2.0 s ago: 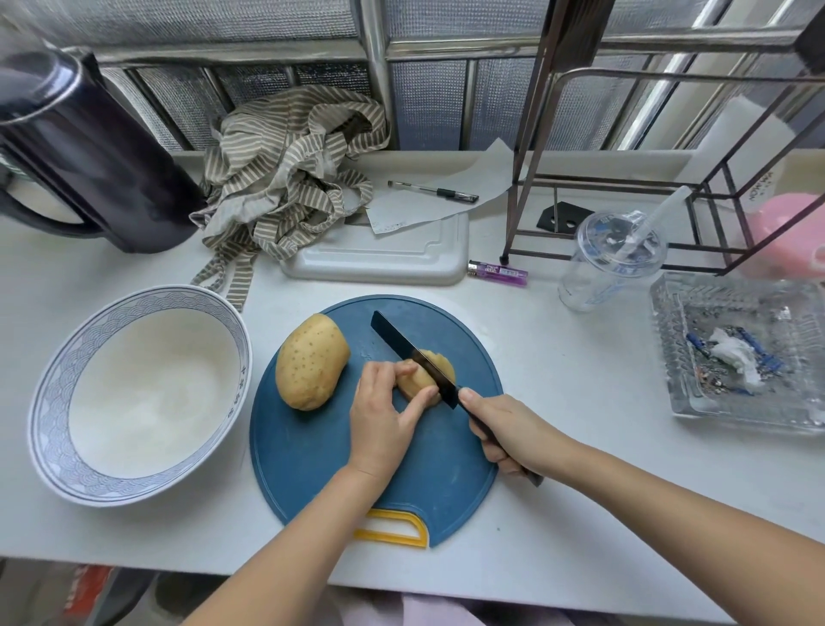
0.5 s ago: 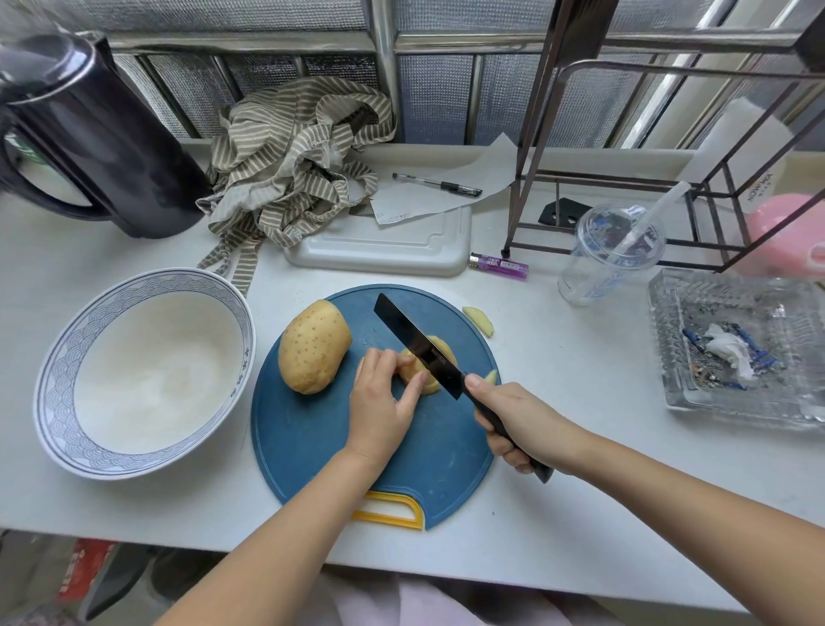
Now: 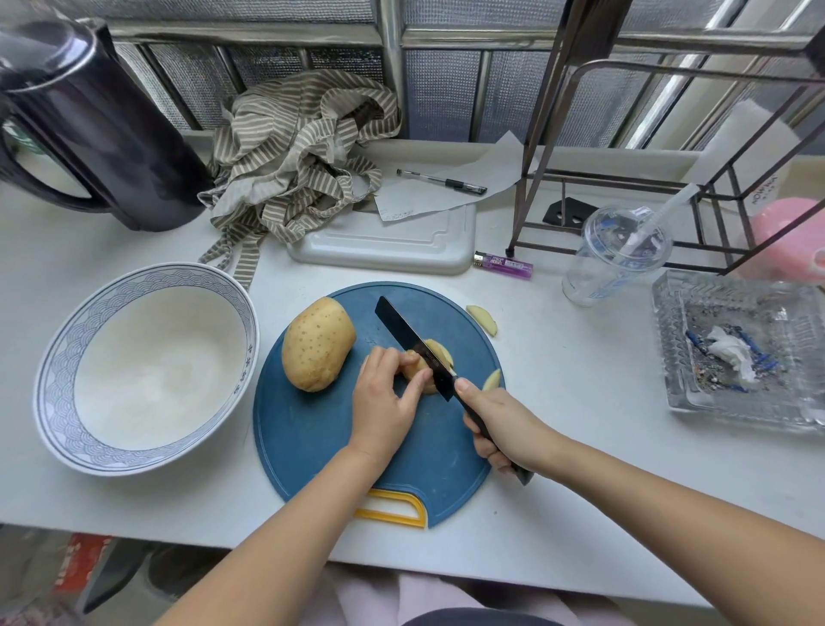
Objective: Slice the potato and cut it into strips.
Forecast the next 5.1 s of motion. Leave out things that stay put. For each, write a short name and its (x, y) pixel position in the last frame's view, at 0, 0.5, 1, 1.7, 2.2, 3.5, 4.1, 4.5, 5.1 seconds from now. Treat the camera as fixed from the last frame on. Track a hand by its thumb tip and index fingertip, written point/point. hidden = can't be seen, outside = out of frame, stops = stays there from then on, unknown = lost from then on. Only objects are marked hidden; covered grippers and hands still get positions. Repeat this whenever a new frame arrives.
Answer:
black kitchen knife: (446, 382) (448, 382) (460, 382) (455, 383) (451, 386) (450, 382) (446, 392) (439, 401) (438, 398)
left hand: (425, 369)/(412, 369) (427, 370)/(412, 367) (422, 377)/(410, 364) (421, 377)/(408, 366) (419, 379)/(406, 372) (420, 379)/(411, 369) (398, 356)/(392, 361) (405, 375)/(408, 398) (405, 376)/(406, 391)
right hand: (456, 376)/(481, 421) (460, 376)/(479, 425) (475, 377)/(502, 424) (469, 378)/(495, 427) (462, 380)/(489, 428) (466, 378)/(487, 425) (456, 393)/(479, 439) (450, 402)/(475, 447) (446, 394)/(471, 440)

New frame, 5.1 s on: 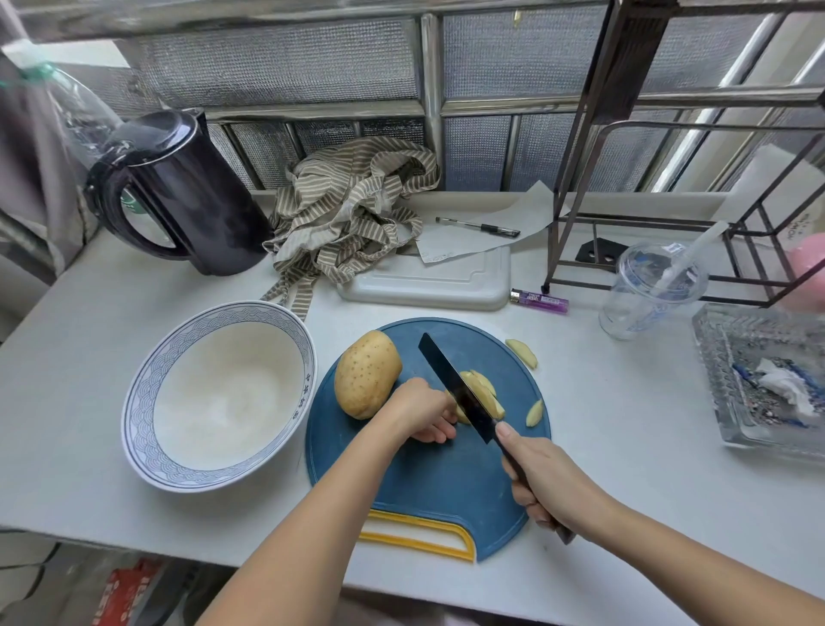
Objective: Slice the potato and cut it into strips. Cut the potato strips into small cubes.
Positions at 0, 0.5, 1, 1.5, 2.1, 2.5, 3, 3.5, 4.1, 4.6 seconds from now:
black kitchen knife: (485, 425) (483, 427) (478, 419) (520, 371) (534, 407) (537, 419) (592, 374) (590, 382) (604, 376) (611, 369)
bunch of cut potato pieces: (476, 396) (478, 398) (485, 396) (490, 401) (488, 413) (488, 413) (491, 404) (492, 406) (485, 397) (478, 404)
left hand: (449, 406)/(450, 421) (450, 407)/(451, 420) (449, 408)/(452, 423) (480, 391)/(460, 400) (503, 385)/(499, 380) (487, 389)/(491, 390) (473, 403)/(491, 379) (472, 440)/(489, 420) (552, 429)/(551, 405) (528, 361)/(522, 347)
right hand: (492, 421)/(518, 467) (493, 426)/(520, 467) (488, 415)/(512, 458) (528, 368)/(557, 416) (530, 416)/(571, 423) (555, 433)/(594, 439) (598, 373)/(632, 419) (598, 379)/(627, 425) (612, 374)/(636, 423) (619, 370)/(639, 419)

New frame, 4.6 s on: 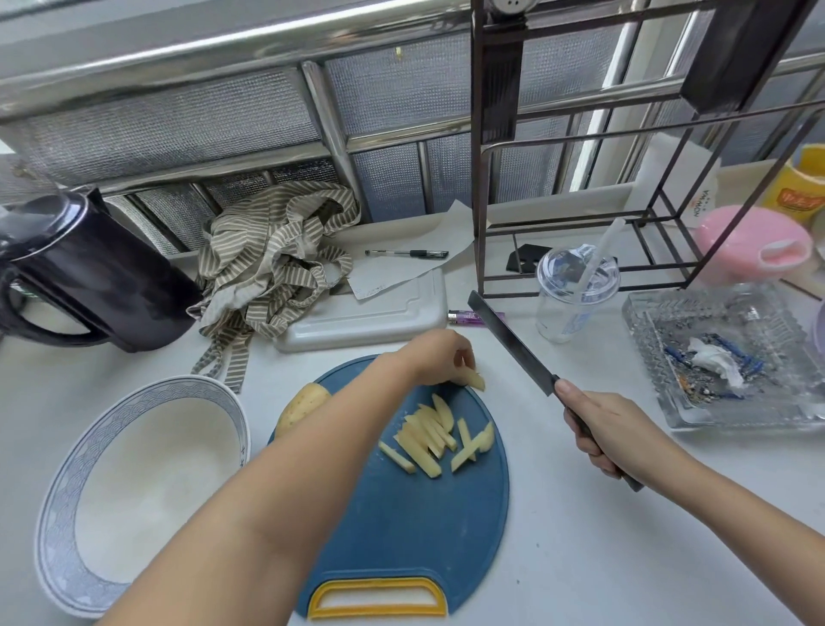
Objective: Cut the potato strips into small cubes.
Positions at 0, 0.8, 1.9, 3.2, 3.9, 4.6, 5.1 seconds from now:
black kitchen knife: (547, 381) (559, 392) (535, 427) (492, 429) (528, 418) (509, 411) (524, 409)
bunch of cut potato pieces: (432, 436) (444, 429) (449, 438) (427, 432) (440, 427) (437, 431) (420, 423)
left hand: (473, 383)/(466, 369) (461, 441)/(507, 451) (439, 451)/(447, 452) (400, 426)/(422, 413) (487, 442)/(481, 434) (440, 440)/(440, 428) (488, 440)/(480, 435)
right hand: (553, 381)/(581, 427) (565, 389)/(592, 435) (539, 420)/(563, 471) (502, 428)/(536, 471) (534, 412)/(561, 460) (517, 407)/(549, 449) (529, 403)/(559, 445)

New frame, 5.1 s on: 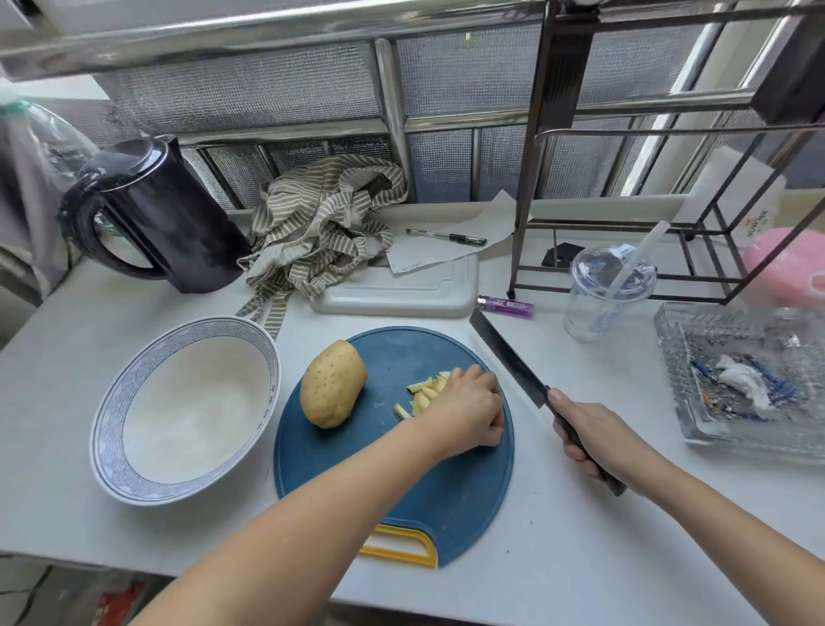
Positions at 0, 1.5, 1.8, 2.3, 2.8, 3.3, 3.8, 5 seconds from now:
black kitchen knife: (539, 394) (492, 402) (496, 409) (496, 428) (506, 421) (504, 389) (491, 404) (475, 419)
left hand: (499, 420)/(492, 415) (418, 364)/(412, 354) (447, 393)/(418, 374) (470, 410)/(401, 390) (478, 410)/(420, 371) (462, 415)/(431, 346) (455, 417)/(402, 365) (449, 434)/(394, 374)
right hand: (545, 389)/(568, 433) (500, 401)/(525, 444) (502, 407)/(529, 450) (503, 424)/(521, 474) (515, 414)/(535, 463) (512, 385)/(542, 426) (500, 399)/(535, 435) (485, 417)/(516, 459)

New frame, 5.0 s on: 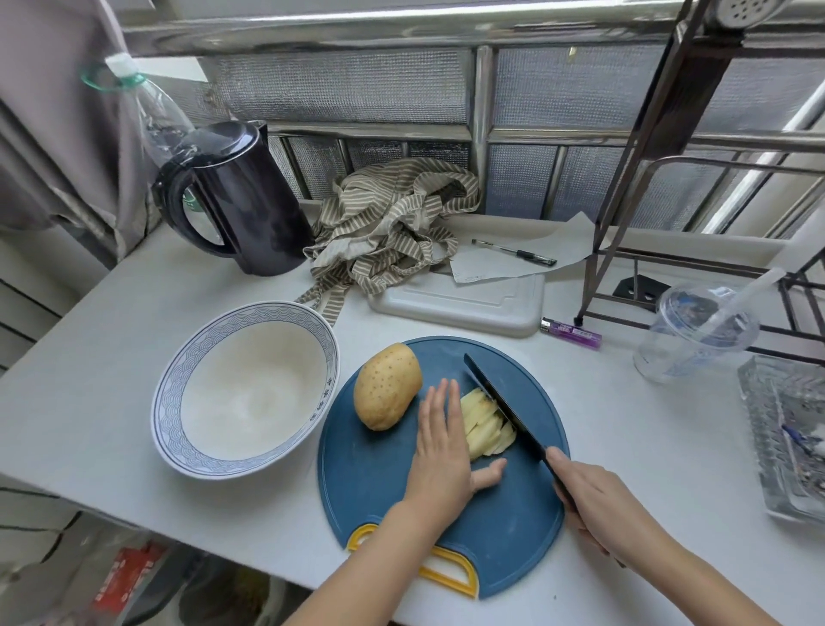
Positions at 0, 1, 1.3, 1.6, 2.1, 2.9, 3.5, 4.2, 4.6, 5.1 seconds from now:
black kitchen knife: (536, 448) (534, 456) (546, 439) (539, 445) (530, 462) (525, 445) (520, 428) (533, 440) (535, 445) (528, 444)
left hand: (503, 459)/(449, 386) (509, 448)/(466, 397) (505, 441)/(468, 403) (504, 438)/(465, 403) (506, 442)/(471, 401) (499, 440)/(464, 405) (502, 440)/(469, 401) (501, 437)/(457, 401) (498, 439)/(456, 402) (486, 433)/(457, 402)
right hand: (547, 448)/(579, 499) (542, 450)/(571, 505) (559, 439)/(585, 492) (558, 453)/(589, 510) (550, 475)/(574, 518) (534, 451)/(567, 496) (530, 421)/(556, 469) (550, 436)/(581, 488) (550, 442)/(579, 490) (543, 445)/(573, 499)

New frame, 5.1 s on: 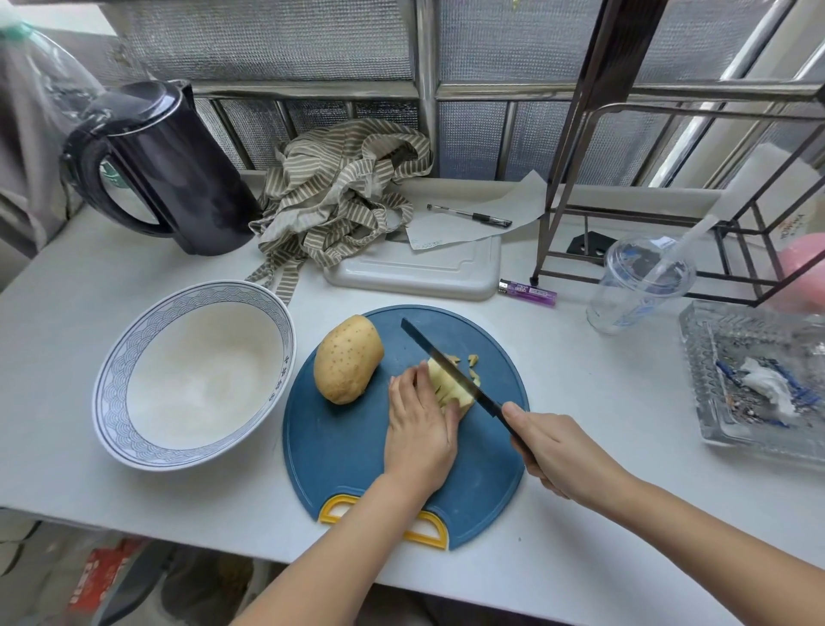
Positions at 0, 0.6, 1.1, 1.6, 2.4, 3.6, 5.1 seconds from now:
black kitchen knife: (487, 403) (482, 408) (479, 409) (472, 400) (478, 408) (466, 412) (474, 425)
left hand: (450, 396)/(421, 369) (447, 399)/(420, 374) (449, 399)/(422, 378) (448, 397)/(422, 375) (446, 389)/(419, 377) (440, 404)/(422, 389) (426, 399)/(417, 383)
right hand: (502, 402)/(531, 449) (492, 399)/(522, 445) (487, 401)/(517, 443) (484, 395)/(511, 439) (494, 403)/(525, 450) (475, 403)/(506, 447) (486, 417)/(514, 471)

